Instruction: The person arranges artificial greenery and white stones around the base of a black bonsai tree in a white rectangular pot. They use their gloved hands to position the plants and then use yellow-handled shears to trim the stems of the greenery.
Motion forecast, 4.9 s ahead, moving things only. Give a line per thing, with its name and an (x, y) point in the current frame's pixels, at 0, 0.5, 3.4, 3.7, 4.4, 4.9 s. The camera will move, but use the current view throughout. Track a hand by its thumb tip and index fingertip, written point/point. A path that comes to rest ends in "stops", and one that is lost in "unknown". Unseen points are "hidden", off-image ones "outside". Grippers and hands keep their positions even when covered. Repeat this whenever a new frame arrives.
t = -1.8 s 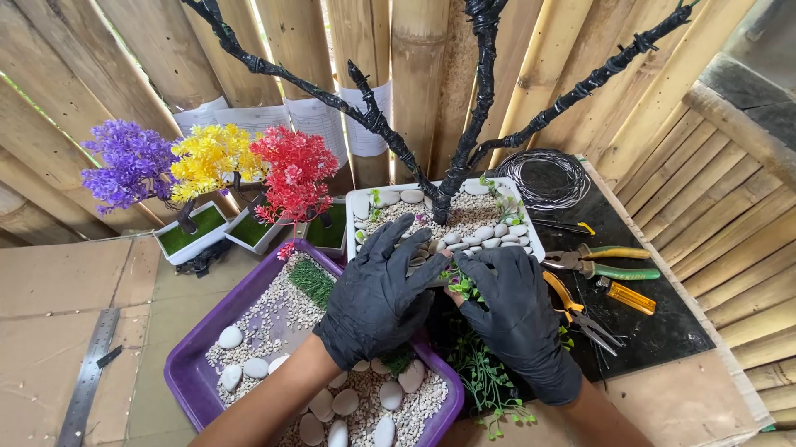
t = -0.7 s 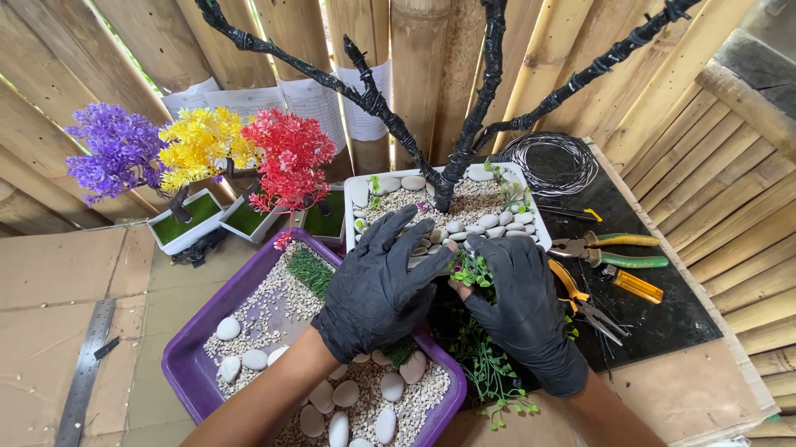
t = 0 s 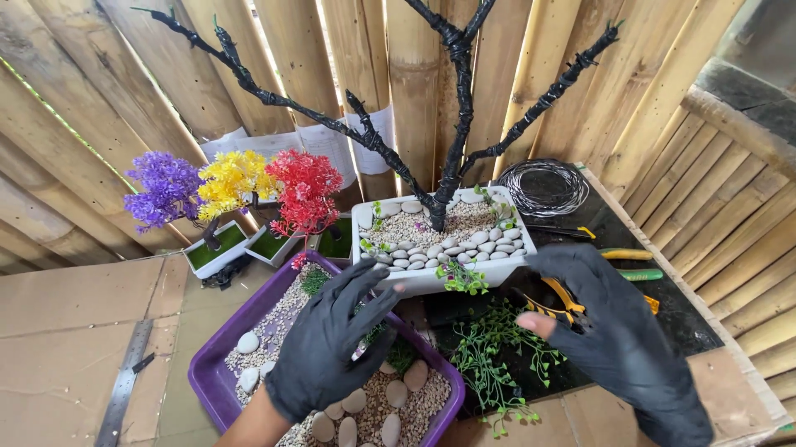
purple tray of pebbles: (317, 366) (323, 374) hidden hidden hidden (130, 415)
left hand: (388, 328)/(401, 284) (410, 440)/(406, 401) unknown
right hand: (522, 318)/(528, 262) (496, 399)/(488, 363) (305, 408)/(288, 385) outside/(282, 435) (489, 344)/(484, 324) (509, 340)/(499, 317)

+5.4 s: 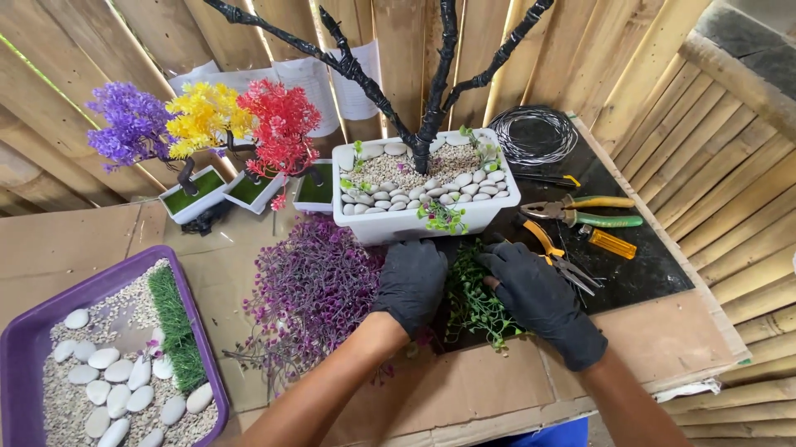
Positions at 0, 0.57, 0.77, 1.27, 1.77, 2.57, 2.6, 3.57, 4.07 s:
thin green leafy sprig: hidden (450, 256) (444, 264) (412, 267) (393, 183) (417, 156) stops
left hand: (447, 259)/(433, 257) (422, 270)/(418, 243) (418, 264)/(417, 267) (375, 282)/(381, 255) (352, 221)/(363, 184) (398, 160)/(410, 136) (397, 161)/(408, 136) (394, 163)/(391, 166) (399, 161)/(397, 156)
right hand: (479, 277)/(481, 261) (481, 271)/(484, 251) (465, 295)/(455, 274) (452, 296)/(445, 262) (485, 271)/(483, 260) (432, 160)/(426, 150) (433, 157)/(426, 151) (423, 185)/(417, 130) (431, 173)/(408, 141)

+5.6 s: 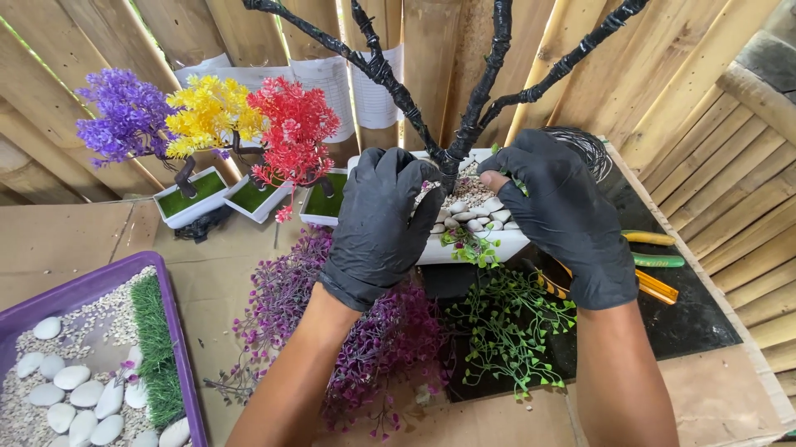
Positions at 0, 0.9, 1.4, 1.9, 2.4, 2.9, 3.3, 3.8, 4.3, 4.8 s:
left hand: (435, 189)/(433, 174) (421, 184)/(417, 163) (415, 161)/(404, 138) (433, 132)/(420, 128) (437, 140)/(428, 141) (437, 140)/(430, 141) (435, 141)/(430, 143) (433, 142)/(430, 145) (436, 136)/(427, 148) (432, 131)/(405, 164)
right hand: (484, 175)/(488, 172) (463, 168)/(489, 169) (463, 168)/(483, 166) (463, 169)/(482, 170) (456, 169)/(478, 168) (457, 170)/(474, 168) (453, 168)/(477, 170) (453, 169)/(472, 175) (469, 185)/(475, 163) (542, 205)/(504, 165)

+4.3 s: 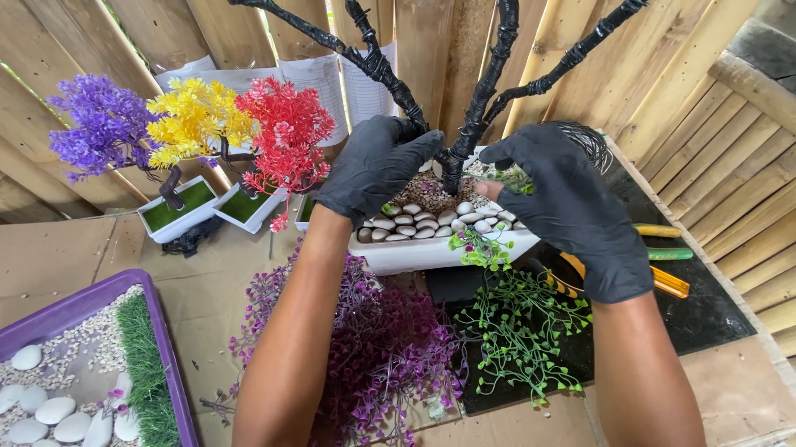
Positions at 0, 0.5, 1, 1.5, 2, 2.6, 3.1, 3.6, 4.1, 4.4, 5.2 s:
left hand: (440, 136)/(429, 148) (436, 130)/(407, 166) (437, 133)/(410, 166) (437, 140)/(418, 163) (441, 140)/(411, 169) (443, 144)/(410, 153) (452, 146)/(437, 144) (450, 162)/(440, 160) (444, 171)/(441, 150) (446, 171)/(445, 145) (458, 162)/(444, 160)
right hand: (477, 186)/(482, 162) (556, 204)/(514, 163) (580, 188)/(534, 156) (517, 169)/(502, 157) (469, 189)/(466, 163) (496, 168)/(485, 157) (520, 157)/(510, 152) (533, 162)/(530, 146) (520, 169)/(519, 155) (518, 172)/(515, 153) (535, 155)/(540, 116)

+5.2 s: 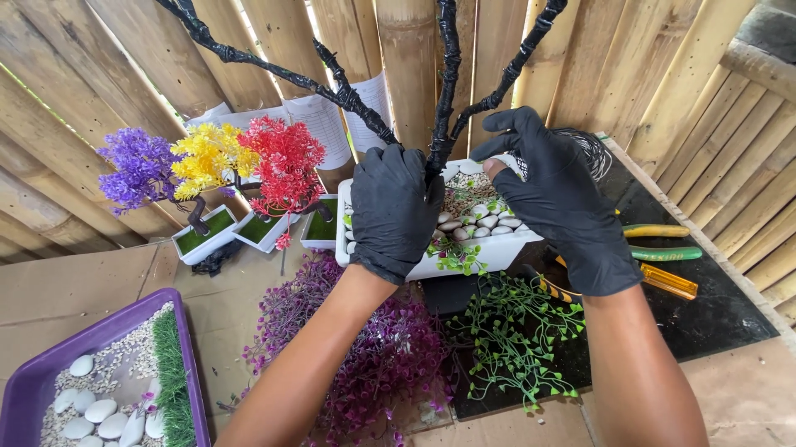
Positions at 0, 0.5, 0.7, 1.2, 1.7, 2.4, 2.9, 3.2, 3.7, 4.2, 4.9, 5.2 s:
yellow and black long-nose pliers: (567, 288) (567, 288) (567, 288) (567, 288) (567, 288) (567, 288) (567, 288) (567, 288) (567, 288) (567, 288) (553, 288) (585, 277)
left hand: (431, 175)/(416, 174) (426, 184)/(424, 171) (427, 180)/(427, 168) (419, 183)/(426, 165) stops
right hand: (491, 163)/(491, 127) (467, 175)/(456, 142) (451, 176)/(448, 148) (450, 184)/(454, 162) (447, 183)/(451, 163) (446, 183)/(447, 163) (444, 181)/(446, 165) (445, 182)/(444, 163) (453, 177)/(450, 162) (534, 162)/(525, 147) (532, 291)/(543, 266) (553, 282)/(561, 270)

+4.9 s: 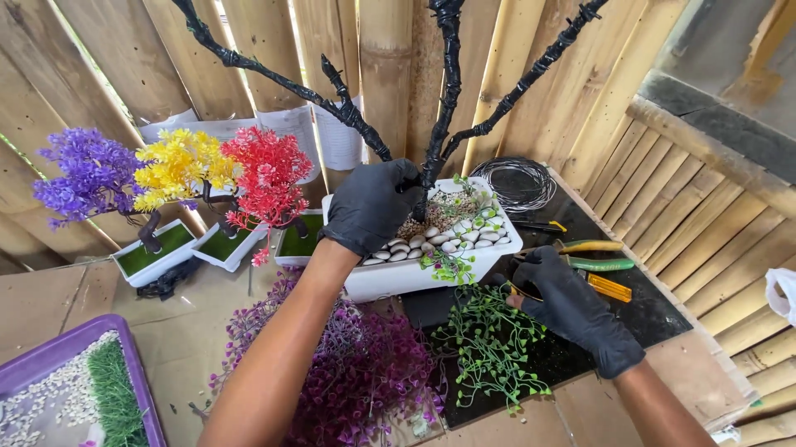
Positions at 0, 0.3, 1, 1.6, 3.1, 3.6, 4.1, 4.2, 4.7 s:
yellow and black long-nose pliers: (529, 296) (557, 284) (573, 242) (527, 202) (485, 200) (474, 202) stops
left hand: (417, 189)/(416, 174) (417, 196)/(415, 177) (418, 190)/(418, 177) (460, 206)/(471, 179) (418, 171)/(408, 140) (424, 176)/(411, 162) (424, 181)/(415, 173) (423, 180)/(414, 176) (424, 174)/(418, 180)
right hand: (507, 300)/(514, 276) (526, 291)/(532, 279) (609, 194)/(608, 190) (633, 131)/(656, 91) (505, 225)/(506, 220) (489, 226)/(499, 228) (493, 228)/(492, 207) (495, 226)/(499, 211) (494, 223)/(494, 215)

